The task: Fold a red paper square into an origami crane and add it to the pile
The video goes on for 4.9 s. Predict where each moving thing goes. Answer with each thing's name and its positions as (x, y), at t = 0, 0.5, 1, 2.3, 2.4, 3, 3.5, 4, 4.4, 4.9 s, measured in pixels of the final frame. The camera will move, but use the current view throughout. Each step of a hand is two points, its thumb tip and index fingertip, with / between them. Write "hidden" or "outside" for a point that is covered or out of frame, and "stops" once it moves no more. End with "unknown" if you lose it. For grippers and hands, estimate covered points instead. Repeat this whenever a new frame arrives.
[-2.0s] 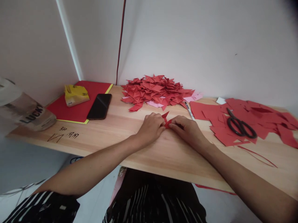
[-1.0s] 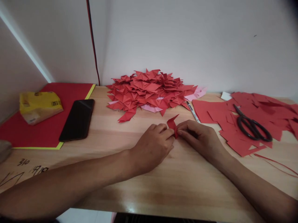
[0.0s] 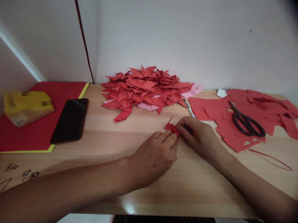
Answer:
left hand: (175, 152)/(178, 140) (173, 152)/(178, 142) (174, 153)/(180, 145) (174, 154)/(180, 146) (174, 154)/(180, 146) (172, 151)/(177, 146) (173, 150)/(179, 142) (174, 151)/(178, 141) (171, 139)/(169, 136) (171, 140)/(166, 142)
right hand: (180, 127)/(181, 131) (181, 127)/(181, 131) (180, 127)/(181, 131) (179, 126)/(181, 130) (179, 127)/(181, 131) (179, 126)/(181, 134) (179, 127)/(181, 131) (180, 126)/(182, 133) (176, 130)/(177, 133) (174, 136)/(177, 140)

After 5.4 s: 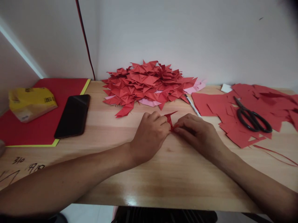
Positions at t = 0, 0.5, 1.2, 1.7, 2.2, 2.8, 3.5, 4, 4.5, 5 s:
folded red origami paper: (170, 121) (170, 122) (170, 123) (169, 124) (168, 126) (167, 127) (166, 127) (166, 127) (167, 129) (168, 129)
left hand: (170, 131)/(166, 133) (170, 134)/(167, 136) (173, 132)/(167, 134) (169, 136)/(171, 135) (172, 143)/(174, 136) (172, 144)/(176, 136) (174, 146)/(175, 138) (172, 146)/(175, 139) (164, 147)/(172, 142) (165, 149)/(171, 141)
right hand: (176, 128)/(177, 132) (176, 129)/(178, 134) (177, 128)/(179, 133) (177, 128)/(179, 133) (177, 128)/(180, 132) (175, 127)/(180, 132) (173, 126)/(179, 131) (172, 127)/(178, 130) (181, 125)/(177, 128) (178, 134)/(170, 133)

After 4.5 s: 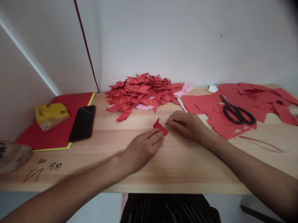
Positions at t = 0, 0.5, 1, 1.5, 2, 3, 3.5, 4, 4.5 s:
folded red origami paper: (160, 128) (161, 127) (158, 127) (164, 127) (167, 127) (166, 126) (165, 125) (166, 127) (165, 127)
left hand: (158, 143)/(165, 138) (159, 145)/(164, 138) (158, 145)/(164, 137) (156, 144)/(168, 139) (165, 148)/(173, 139) (164, 146)/(169, 137) (163, 151)/(170, 138) (166, 154)/(170, 138) (170, 159)/(168, 139)
right hand: (170, 123)/(168, 126) (169, 130)/(163, 131) (166, 129)/(160, 129) (169, 122)/(162, 122) (168, 122)/(169, 125) (166, 125)/(168, 125) (165, 124)/(167, 124) (168, 126)/(167, 125) (169, 128)/(169, 127)

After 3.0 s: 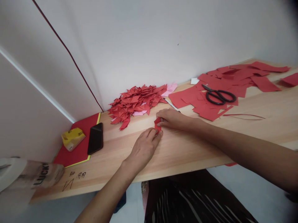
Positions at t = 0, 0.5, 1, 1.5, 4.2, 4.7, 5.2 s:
left hand: (158, 140)/(162, 132) (159, 145)/(162, 133) (161, 147)/(162, 133) (165, 150)/(161, 134) (163, 149)/(160, 141) (163, 149)/(160, 139) (164, 147)/(162, 135)

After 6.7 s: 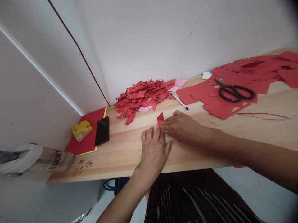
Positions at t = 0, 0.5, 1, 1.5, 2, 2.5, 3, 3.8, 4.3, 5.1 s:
folded red origami paper: (160, 121) (161, 121) (160, 122) (154, 118) (155, 120) (154, 119) (153, 118) (159, 114) (159, 116) (159, 117)
left hand: (170, 141)/(164, 131) (168, 141)/(164, 129) (158, 118)/(158, 118) (151, 114)/(151, 116) (153, 116)/(154, 115) (156, 118)/(155, 117) (156, 119)/(156, 116) (156, 118)/(155, 114) (161, 121)/(158, 118) (161, 122)/(157, 120)

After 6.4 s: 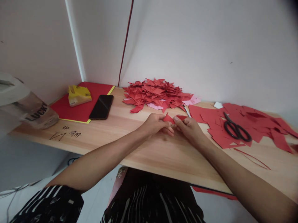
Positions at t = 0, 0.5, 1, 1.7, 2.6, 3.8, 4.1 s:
left hand: (174, 125)/(172, 124) (171, 125)/(172, 125) (175, 128)/(174, 131) (172, 123)/(173, 126) (176, 127)/(174, 125) (171, 122)/(168, 120) (171, 121)/(167, 120)
right hand: (173, 118)/(182, 129) (171, 121)/(180, 132) (174, 119)/(179, 130) (173, 118)/(177, 126) (173, 122)/(175, 127) (171, 121)/(170, 126) (170, 121)/(170, 127)

